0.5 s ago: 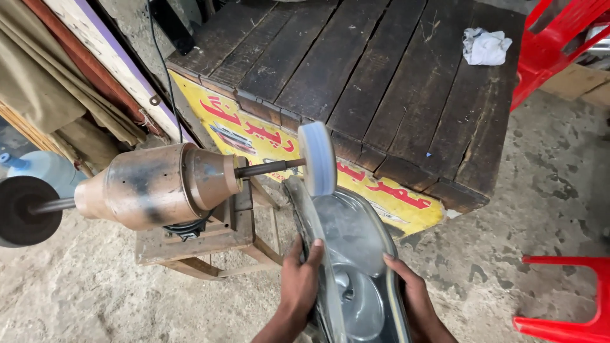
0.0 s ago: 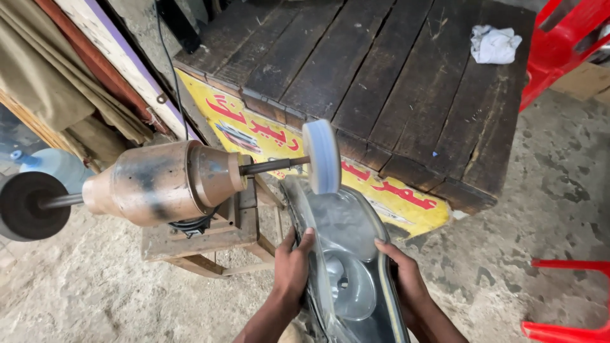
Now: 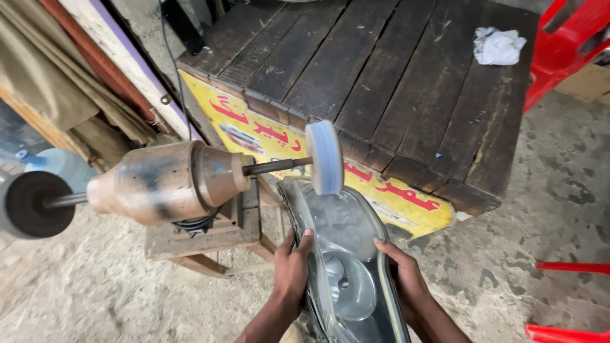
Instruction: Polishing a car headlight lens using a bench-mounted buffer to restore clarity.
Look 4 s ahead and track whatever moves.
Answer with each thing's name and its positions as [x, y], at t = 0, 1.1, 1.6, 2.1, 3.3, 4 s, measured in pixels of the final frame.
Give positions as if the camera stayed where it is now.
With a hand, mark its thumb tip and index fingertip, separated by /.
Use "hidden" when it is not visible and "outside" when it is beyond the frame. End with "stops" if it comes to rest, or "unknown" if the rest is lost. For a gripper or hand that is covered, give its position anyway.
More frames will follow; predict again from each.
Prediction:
car headlight assembly: [345, 262] [324, 276] [310, 261] [312, 253] [359, 252] [345, 253]
left hand: [308, 233]/[291, 230] [289, 260]/[283, 250] [274, 245]/[280, 242] [276, 236]/[283, 235] [325, 221]/[326, 219] [312, 219]/[299, 220]
right hand: [373, 240]/[361, 251] [354, 256]/[347, 245] [327, 231]/[328, 232] [329, 223]/[329, 228] [388, 228]/[371, 237] [376, 233]/[357, 236]

